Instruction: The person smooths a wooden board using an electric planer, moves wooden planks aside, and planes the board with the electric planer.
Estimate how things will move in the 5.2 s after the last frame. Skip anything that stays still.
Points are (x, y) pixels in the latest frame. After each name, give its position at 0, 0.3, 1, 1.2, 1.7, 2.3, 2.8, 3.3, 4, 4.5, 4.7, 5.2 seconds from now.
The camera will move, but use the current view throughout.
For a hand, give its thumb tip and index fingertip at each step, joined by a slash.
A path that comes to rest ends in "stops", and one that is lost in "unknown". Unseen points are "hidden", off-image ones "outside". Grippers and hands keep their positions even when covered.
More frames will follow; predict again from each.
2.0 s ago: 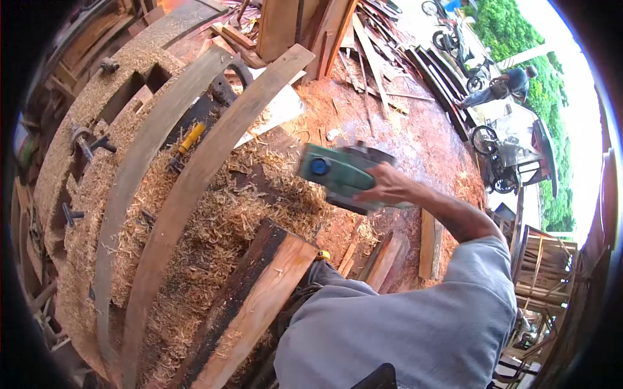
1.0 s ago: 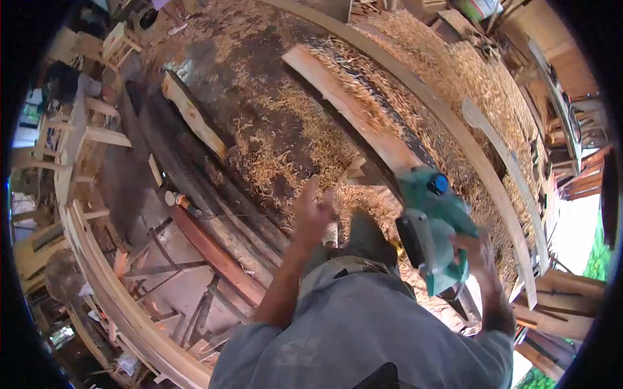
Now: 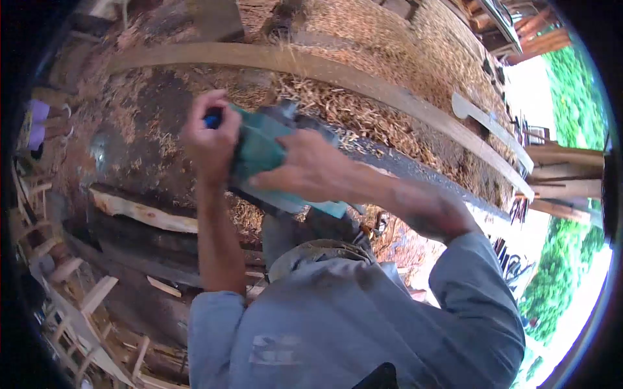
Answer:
green electric planer: (273, 160) (350, 176) (303, 131) (311, 130) (386, 178) (335, 160) (377, 153) (293, 117) (339, 160) (400, 175) (423, 185) (294, 105)
left hand: (228, 108)/(221, 93) (319, 138)/(313, 129) (259, 76)/(253, 72) (248, 78)/(243, 76) (392, 162)/(390, 152) (264, 113)/(260, 110) (365, 126)/(362, 117) (236, 72)/(232, 69) (288, 121)/(282, 113) (362, 132)/(361, 127) (429, 163)/(427, 155) (236, 52)/(234, 50)
right hand: (262, 190)/(274, 169) (347, 213)/(350, 192) (301, 178)/(308, 158) (287, 171)/(308, 159) (414, 227)/(418, 219) (319, 205)/(328, 194) (394, 198)/(399, 192) (279, 158)/(294, 144) (339, 214)/(348, 200) (399, 219)/(399, 209) (438, 224)/(438, 215) (262, 135)/(281, 132)

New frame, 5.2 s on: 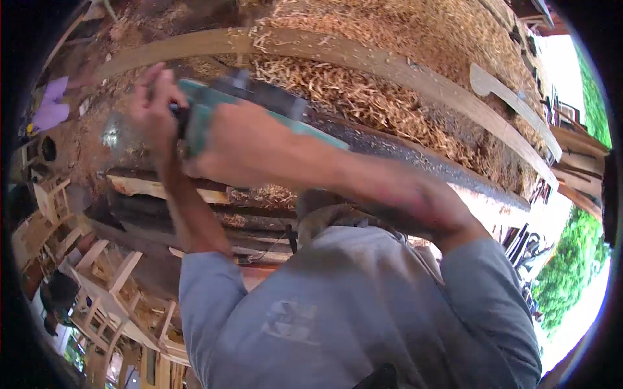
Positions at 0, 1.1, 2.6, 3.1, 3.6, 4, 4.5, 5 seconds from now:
green electric planer: (238, 117) (358, 214) (288, 159) (300, 180) (449, 232) (318, 206) (328, 184) (439, 221)
left hand: (168, 73)/(167, 68) (347, 176)/(341, 168) (239, 88)/(240, 81) (206, 120)/(205, 111) (439, 197)/(437, 188) (248, 156)/(241, 145) (234, 122)/(224, 109) (422, 158)/(420, 150)
right hand: (197, 173)/(226, 154) (380, 256)/(391, 231) (292, 192)/(296, 160) (268, 218)/(281, 182) (451, 260)/(453, 237) (309, 246)/(310, 219) (304, 234)/(304, 192) (439, 241)/(437, 221)

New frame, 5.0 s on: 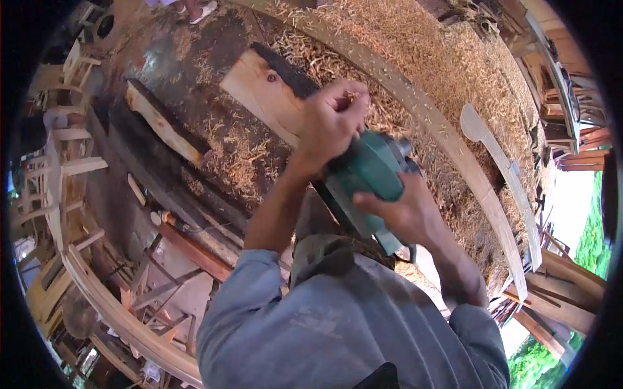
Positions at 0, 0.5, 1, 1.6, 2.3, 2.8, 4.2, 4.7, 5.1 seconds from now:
green electric planer: (368, 185) (254, 65) (315, 160) (448, 286) (455, 312) (475, 321) (491, 286) stops
long curved brown wooden plank: (423, 109) (423, 109) (423, 109) (423, 109) (423, 109) (423, 109) (521, 293) (500, 317) (484, 323)
left hand: (366, 98)/(367, 94) outside (284, 85)/(284, 75) (488, 280)/(487, 276) (488, 314)/(488, 311) (507, 318)/(508, 316) (511, 319)/(503, 308) (504, 318)/(503, 316) (495, 328)/(478, 327)
right hand: (360, 203)/(367, 190) (198, 15)/(202, 12) (301, 194)/(311, 181) (472, 326)/(470, 319) (477, 342)/(476, 339) (494, 341)/(494, 338) (521, 324)/(527, 316) (491, 338)/(495, 326) (487, 336)/(488, 324)

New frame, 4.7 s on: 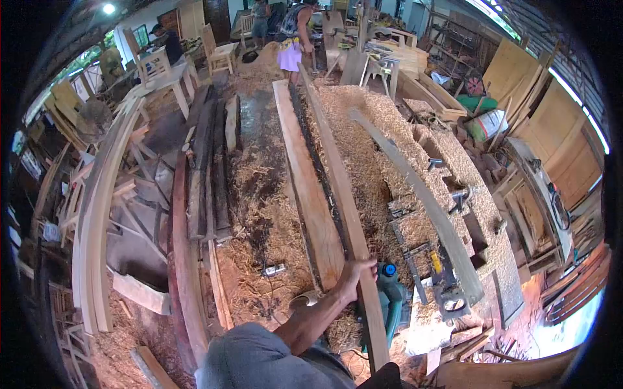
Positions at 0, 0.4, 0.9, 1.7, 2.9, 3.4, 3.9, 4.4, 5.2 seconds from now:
long curved brown wooden plank: (346, 199) (325, 216) (308, 225) (310, 241) (348, 314) (387, 321) (384, 323) (333, 314) (371, 291)
left hand: (375, 260)/(375, 263) (349, 249)/(321, 240) (316, 204)/(292, 196) (320, 200)/(290, 187) outside/(336, 383) outside/(340, 385) (347, 388)/(345, 383) outside/(339, 388) (391, 318)/(385, 309)
right hand: (363, 358)/(375, 335) (356, 358)/(365, 337) (346, 373)/(349, 355) (338, 364)/(341, 349) (354, 358)/(338, 345) (362, 351)/(345, 343) (358, 357)/(340, 351) (357, 360)/(342, 353) outside

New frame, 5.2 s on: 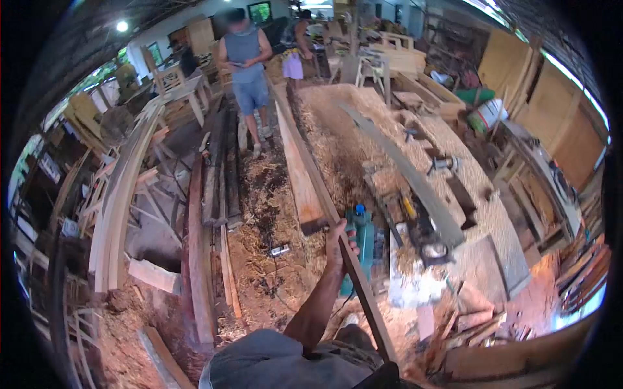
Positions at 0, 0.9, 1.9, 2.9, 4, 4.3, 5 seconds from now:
green electric planer: (360, 248) (360, 248) (355, 250) (369, 267) (306, 206) (302, 200) (307, 196)
long curved brown wooden plank: (321, 194) (395, 176) stops
left hand: (342, 222)/(343, 224) (403, 177)/(404, 183) (304, 254)/(293, 246) (376, 213)/(371, 199) (302, 153)/(304, 151) (295, 146)/(296, 146) (299, 145)/(300, 142)
right hand: (405, 345)/(410, 335) (442, 297)/(453, 282) (348, 238)/(365, 227) (362, 255)/(363, 253) (283, 167)/(292, 170) (282, 164)/(288, 168) (288, 163)/(292, 161)

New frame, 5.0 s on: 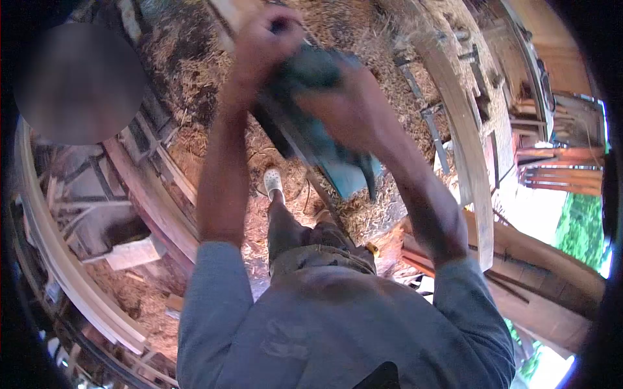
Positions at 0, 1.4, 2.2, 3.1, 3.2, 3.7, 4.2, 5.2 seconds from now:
green electric planer: (316, 117) (349, 62) (328, 133) (382, 170) (407, 220) (454, 265) (439, 204) (437, 228)
long curved brown wooden plank: (453, 102) (453, 102) (453, 102) (453, 102) (453, 102) (453, 102) (453, 102) (469, 109)
left hand: (298, 26)/(296, 17) outside (322, 68)/(318, 57) (332, 72)/(322, 66) (363, 139)/(357, 133) (454, 210)/(458, 199) (307, 140)/(293, 120) (441, 237)/(424, 214)
right hand: (303, 97)/(303, 82) (316, 29)/(328, 40) (326, 157)/(341, 147) (353, 167)/(357, 152) (386, 237)/(387, 216) (437, 264)/(439, 253) (431, 195)/(429, 191) (477, 284)/(480, 263)

